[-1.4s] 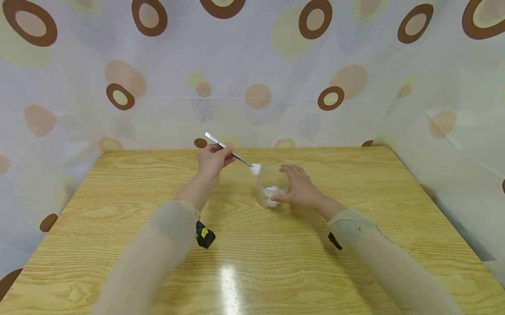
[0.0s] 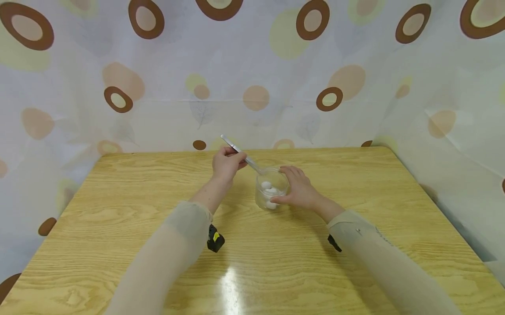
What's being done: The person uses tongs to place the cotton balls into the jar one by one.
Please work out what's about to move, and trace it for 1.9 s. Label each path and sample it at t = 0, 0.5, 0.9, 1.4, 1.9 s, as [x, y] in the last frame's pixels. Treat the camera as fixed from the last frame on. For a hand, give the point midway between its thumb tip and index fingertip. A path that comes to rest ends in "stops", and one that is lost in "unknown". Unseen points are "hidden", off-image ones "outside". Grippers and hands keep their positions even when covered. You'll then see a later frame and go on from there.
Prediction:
metal tongs: [242, 155] [226, 160] [226, 179] [229, 188] [232, 194]
left hand: [249, 152] [232, 156] [232, 169] [236, 179] [240, 187]

